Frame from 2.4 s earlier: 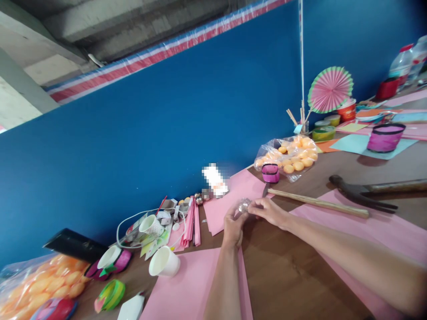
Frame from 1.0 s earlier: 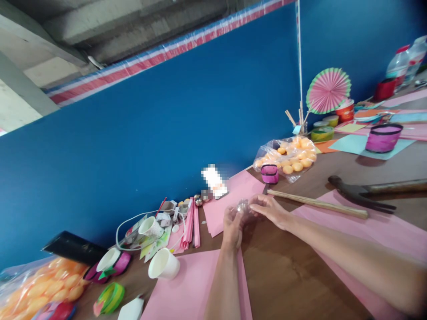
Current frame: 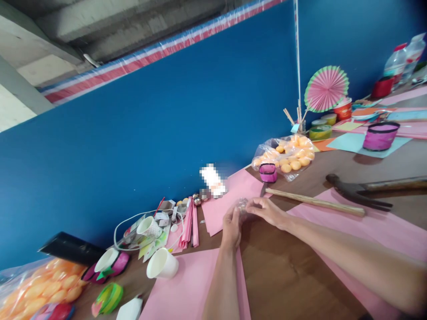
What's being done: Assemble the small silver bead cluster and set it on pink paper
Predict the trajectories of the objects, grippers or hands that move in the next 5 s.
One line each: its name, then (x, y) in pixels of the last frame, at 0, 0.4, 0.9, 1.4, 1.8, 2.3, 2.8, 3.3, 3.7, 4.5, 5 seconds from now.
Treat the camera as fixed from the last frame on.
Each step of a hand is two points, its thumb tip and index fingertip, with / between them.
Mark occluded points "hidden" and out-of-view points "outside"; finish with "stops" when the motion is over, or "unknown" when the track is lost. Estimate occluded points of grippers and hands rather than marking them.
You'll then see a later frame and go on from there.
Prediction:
right hand: (247, 208)/(248, 211) (247, 208)/(247, 211) (247, 209)/(247, 212) (247, 209)/(248, 213) (247, 210)/(249, 214) (247, 210)/(250, 213) (247, 209)/(248, 211) (247, 209)/(248, 211) (246, 209)/(249, 209) (248, 215)/(243, 204) (247, 213)/(241, 202)

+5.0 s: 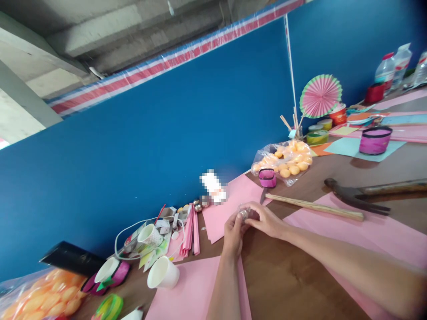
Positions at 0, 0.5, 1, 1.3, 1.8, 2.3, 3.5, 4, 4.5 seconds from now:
shiny silver metal ball: (243, 214) (242, 214) (227, 213) (231, 212) stops
small hammer with light wooden handle: (312, 206) (312, 206) (310, 205) (286, 202) (281, 209) (281, 211) (286, 208) (283, 206) (282, 212)
left hand: (241, 214)/(247, 208) (242, 215)/(245, 209) (221, 213)/(225, 209) (228, 214)/(227, 206) (228, 212)/(233, 210) (230, 213)/(232, 207) (235, 215)/(232, 206) (233, 214)/(233, 207) (231, 213)/(232, 206)
right hand: (248, 220)/(241, 208) (247, 220)/(241, 205) (272, 193)/(272, 194) (259, 200)/(253, 196) (256, 209)/(244, 203) (255, 211)/(242, 206) (257, 208)/(245, 199) (258, 205)/(246, 197) (255, 210)/(244, 203)

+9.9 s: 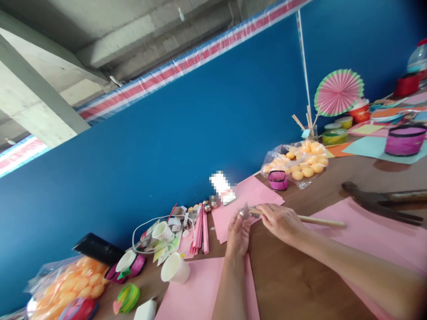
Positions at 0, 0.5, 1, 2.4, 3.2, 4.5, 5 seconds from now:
right hand: (266, 213)/(259, 210) (266, 212)/(259, 210) (266, 213)/(258, 210) (267, 207)/(259, 203) (268, 207)/(255, 199) (266, 210)/(253, 203) (268, 206)/(256, 198)

